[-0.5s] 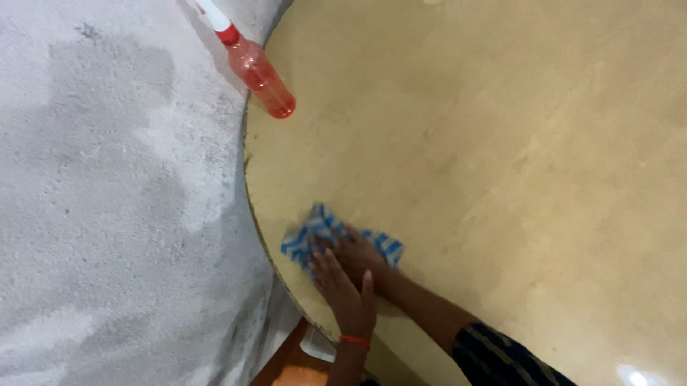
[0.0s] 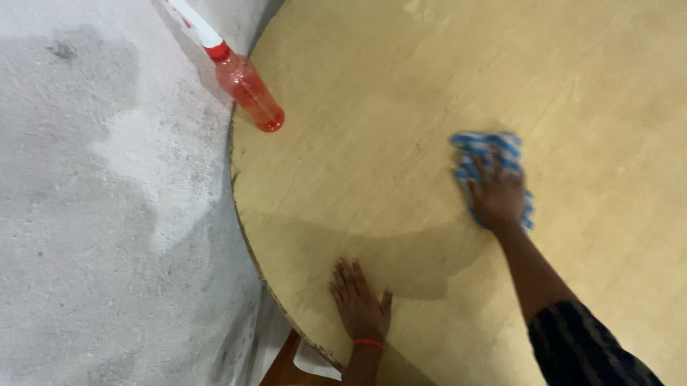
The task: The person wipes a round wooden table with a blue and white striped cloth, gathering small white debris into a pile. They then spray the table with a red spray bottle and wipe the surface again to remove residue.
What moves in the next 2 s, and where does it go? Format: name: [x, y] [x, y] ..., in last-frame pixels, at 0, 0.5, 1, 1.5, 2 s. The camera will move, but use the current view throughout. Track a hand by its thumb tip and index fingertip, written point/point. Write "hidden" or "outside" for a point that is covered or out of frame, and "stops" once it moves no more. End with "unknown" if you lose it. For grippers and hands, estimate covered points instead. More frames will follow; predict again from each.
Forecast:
blue and white striped cloth: [492, 175] [460, 241] [572, 329] outside outside
left hand: [390, 284]/[352, 259] [381, 272]/[345, 251] [545, 309]/[508, 275] [625, 296]/[589, 261] [636, 271]/[600, 238]
right hand: [470, 182]/[479, 155] [424, 261]/[431, 229] [558, 366]/[539, 334] [684, 287]/[679, 253] outside

